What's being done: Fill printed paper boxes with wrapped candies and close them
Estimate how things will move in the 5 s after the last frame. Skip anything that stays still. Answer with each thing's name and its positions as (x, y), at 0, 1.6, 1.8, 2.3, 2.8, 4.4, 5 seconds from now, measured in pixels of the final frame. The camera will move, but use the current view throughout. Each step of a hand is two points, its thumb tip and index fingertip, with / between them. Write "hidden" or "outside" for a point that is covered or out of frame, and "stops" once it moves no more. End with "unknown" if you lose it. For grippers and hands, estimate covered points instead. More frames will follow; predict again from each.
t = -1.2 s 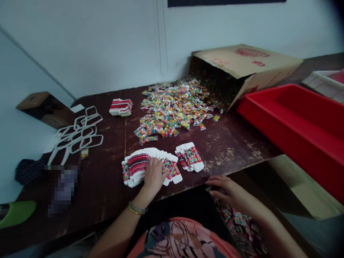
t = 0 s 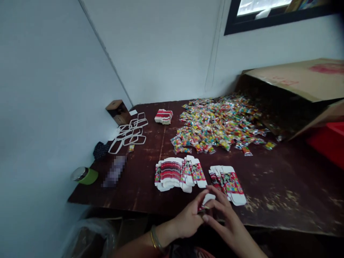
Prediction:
colorful printed paper candy box: (206, 204) (205, 238) (202, 235) (199, 229) (191, 186) (209, 207) hidden
right hand: (205, 217)/(206, 215) (205, 225)/(202, 225) (202, 217)/(198, 216) (232, 167)/(227, 168) (249, 221)/(250, 201) (220, 203)/(213, 195) (251, 197)/(248, 190)

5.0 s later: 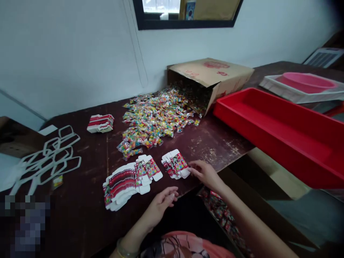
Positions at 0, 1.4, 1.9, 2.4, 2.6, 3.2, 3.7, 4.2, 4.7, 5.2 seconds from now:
colorful printed paper candy box: hidden (161, 197) (159, 211) (156, 226) (158, 222) (160, 230) (153, 233) (137, 202) (148, 200) (154, 203)
right hand: (189, 171)/(188, 166) (168, 200)/(167, 201) unknown

